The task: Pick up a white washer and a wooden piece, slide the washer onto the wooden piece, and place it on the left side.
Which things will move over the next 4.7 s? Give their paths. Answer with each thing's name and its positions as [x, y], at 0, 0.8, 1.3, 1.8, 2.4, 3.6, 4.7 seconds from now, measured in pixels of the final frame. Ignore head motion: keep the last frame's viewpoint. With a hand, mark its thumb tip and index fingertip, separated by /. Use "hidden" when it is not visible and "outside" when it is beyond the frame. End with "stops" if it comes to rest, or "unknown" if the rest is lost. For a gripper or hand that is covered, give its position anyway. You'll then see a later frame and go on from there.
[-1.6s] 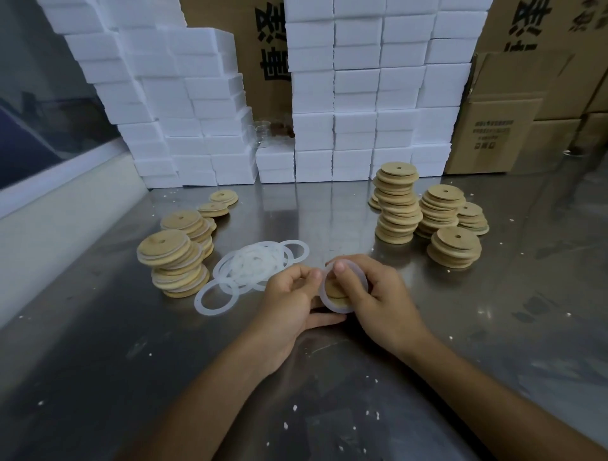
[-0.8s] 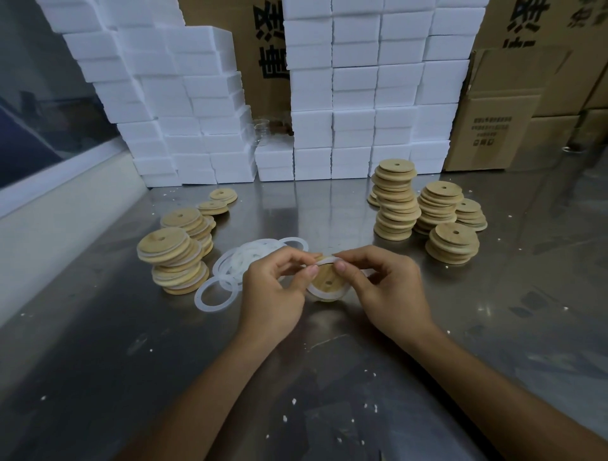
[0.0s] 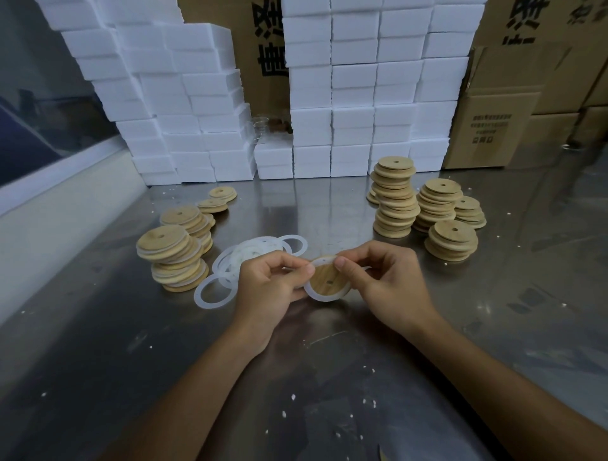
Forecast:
right hand: [337, 262]/[337, 262] [339, 265]/[338, 265] [342, 265]/[340, 259] [341, 265]/[344, 266] [342, 273]/[345, 273] [343, 265]/[347, 269] [340, 266]/[344, 267]

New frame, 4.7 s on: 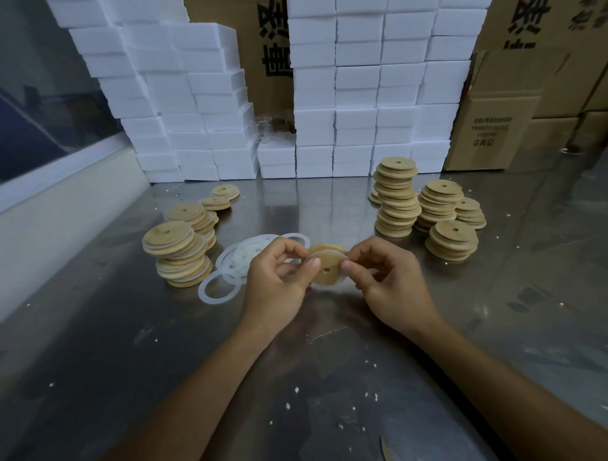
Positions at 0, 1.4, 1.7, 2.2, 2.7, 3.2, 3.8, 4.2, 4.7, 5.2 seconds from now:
round wooden lid with hole: [328, 265] [328, 270] [337, 268] [331, 276] [327, 264] [176, 206] [161, 226] stops
white silicone washer: [329, 269] [328, 271] [337, 270] [331, 277] [327, 265] [176, 207] [161, 227] stops
round wooden lid with hole: [455, 232] [455, 232] [455, 232] [455, 232] [455, 232] [455, 232] [448, 237] [444, 239] [405, 245] [364, 264]
white silicone washer: [219, 286] [219, 286] [219, 286] [219, 286] [219, 286] [219, 286] [219, 286] [245, 284] [279, 281] [317, 277]
left hand: [317, 262]/[308, 258] [312, 265]/[305, 263] [320, 264]/[315, 266] [303, 266]/[308, 271] [295, 258]/[300, 266] [175, 229]/[193, 226] [160, 237]/[173, 233] [245, 259]/[237, 255] [249, 262]/[261, 240] [304, 255]/[299, 245]
right hand: [342, 264]/[347, 264] [344, 263]/[348, 267] [352, 258]/[350, 258] [343, 256]/[346, 261] [346, 252]/[350, 260] [358, 244]/[359, 253] [411, 245]/[424, 227] [416, 252]/[431, 231] [383, 249]/[399, 228] [360, 248]/[351, 253]

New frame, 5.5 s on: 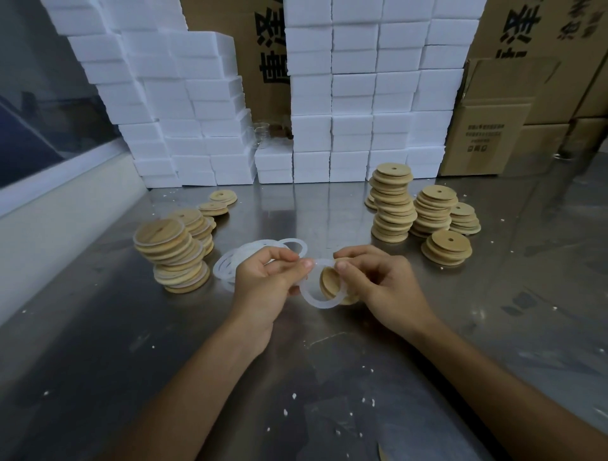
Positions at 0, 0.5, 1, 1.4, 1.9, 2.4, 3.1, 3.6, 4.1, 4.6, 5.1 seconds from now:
round wooden lid with hole: [341, 283] [334, 280] [328, 275] [325, 274] [323, 275] [325, 272] [324, 276] [324, 278] [327, 278] [333, 283] [331, 283]
left hand: [311, 263]/[298, 260] [320, 273]/[317, 263] [314, 266]/[316, 264] [306, 265]/[305, 267] [301, 271]/[299, 274] [307, 285]/[301, 278] [316, 276]/[314, 272] [311, 275]/[306, 275] [310, 276]/[306, 273] [324, 277]/[321, 275] [319, 277]/[314, 275]
right hand: [339, 263]/[332, 272] [339, 264]/[336, 263] [346, 261]/[343, 264] [346, 263]/[343, 266] [342, 266]/[340, 268] [345, 268]/[341, 265] [342, 272]/[340, 271] [343, 272]/[342, 273] [345, 266]/[343, 268] stops

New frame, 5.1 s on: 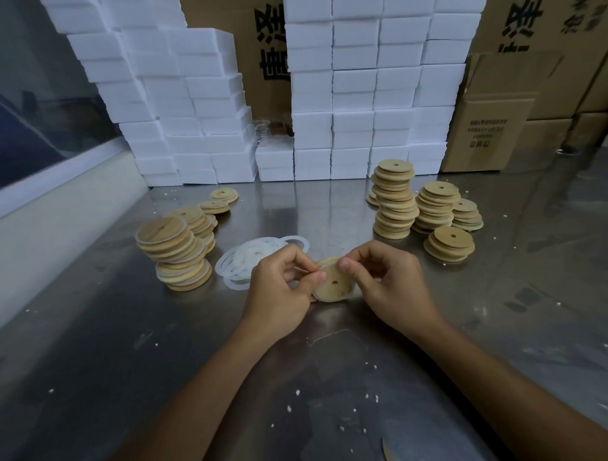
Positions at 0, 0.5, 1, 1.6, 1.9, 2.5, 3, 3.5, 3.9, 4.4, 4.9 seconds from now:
round wooden lid with hole: [333, 279] [333, 282] [334, 274] [325, 273] [329, 276] [241, 205] [152, 221] stops
white silicone washer: [333, 281] [333, 285] [334, 275] [325, 274] [329, 277] [241, 206] [152, 222] stops
round wooden lid with hole: [453, 238] [453, 238] [453, 238] [453, 238] [453, 238] [453, 238] [453, 238] [453, 238] [443, 240] [432, 242] [394, 249]
left hand: [322, 274]/[316, 272] [320, 273]/[314, 273] [322, 275]/[320, 264] [308, 275]/[306, 266] [319, 265]/[321, 264] [229, 222]/[234, 227] [160, 230]/[174, 226] [214, 223]/[212, 226] [286, 279]/[278, 277] [274, 275]/[265, 260] [263, 277]/[255, 265]
right hand: [342, 261]/[345, 265] [346, 261]/[349, 267] [349, 261]/[348, 266] [343, 265]/[344, 268] [343, 267]/[342, 267] [345, 263]/[345, 264] [345, 264]/[344, 263] [372, 246]/[370, 245] [415, 247]/[430, 226] [415, 252]/[431, 239] [378, 264]/[386, 253]

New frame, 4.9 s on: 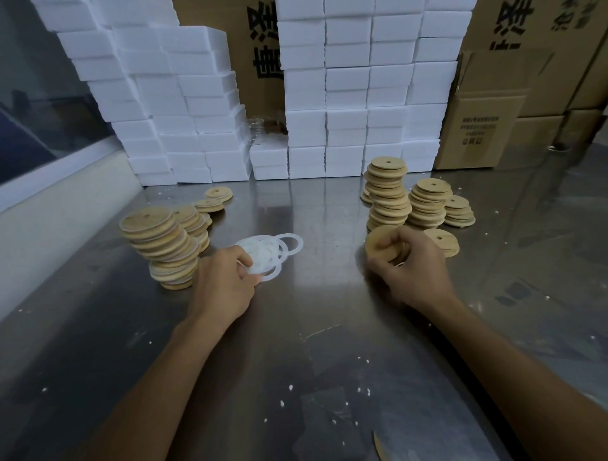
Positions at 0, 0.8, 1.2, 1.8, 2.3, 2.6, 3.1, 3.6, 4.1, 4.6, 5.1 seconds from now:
round wooden lid with hole: [386, 245] [329, 260] [332, 262] [321, 271] [319, 274] stops
white silicone washer: [245, 271] [313, 270] [328, 275] [322, 273] [320, 272] [318, 276] [319, 277] [319, 279] [314, 275] stops
left hand: [257, 275]/[249, 262] [293, 258]/[296, 253] [306, 268]/[312, 264] [307, 259]/[306, 260] [304, 258]/[307, 261] [303, 258]/[303, 260] [304, 264]/[304, 265] [300, 266]/[300, 265] [294, 270]/[292, 272] [308, 269]/[304, 268] [302, 271]/[296, 270]
right hand: [371, 260]/[379, 249] [331, 251]/[328, 264] [324, 262]/[331, 255] [333, 255]/[335, 260] [334, 257]/[335, 260] [333, 261]/[334, 262] [334, 264]/[334, 266] [336, 269]/[337, 270] [335, 265]/[333, 266] [331, 261]/[330, 261] [337, 264]/[337, 266]

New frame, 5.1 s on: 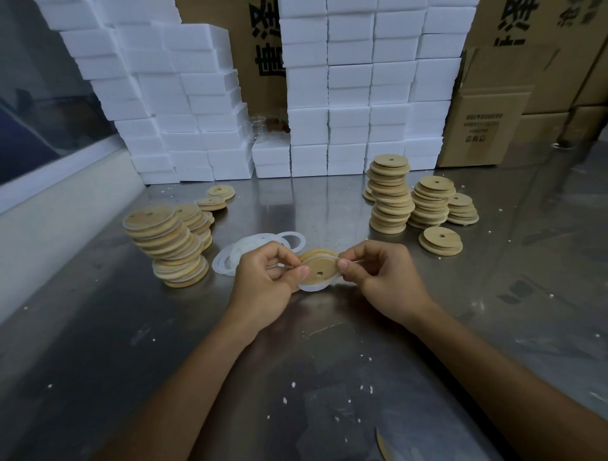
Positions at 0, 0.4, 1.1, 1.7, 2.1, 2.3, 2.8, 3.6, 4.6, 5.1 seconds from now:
round wooden lid with hole: [318, 268] [323, 270] [321, 262] [320, 267] [314, 278] [313, 274] [309, 270] [309, 256] [316, 249] [279, 206]
white silicone washer: [318, 273] [324, 275] [323, 267] [322, 270] [316, 280] [314, 276] [310, 272] [309, 257] [316, 249] [279, 206]
left hand: [305, 269]/[298, 268] [308, 271]/[298, 270] [319, 269]/[308, 260] [326, 276]/[314, 258] [327, 281]/[320, 265] [323, 276]/[314, 264] [318, 271]/[309, 261] [317, 258]/[308, 239] [293, 257]/[295, 261] [258, 226]/[265, 230]
right hand: [339, 262]/[339, 264] [345, 262]/[345, 269] [344, 257]/[344, 259] [344, 257]/[344, 261] [335, 263]/[336, 265] [333, 261]/[335, 266] [332, 263]/[333, 269] [332, 260]/[336, 261] [334, 258]/[338, 261] [338, 250]/[340, 256]

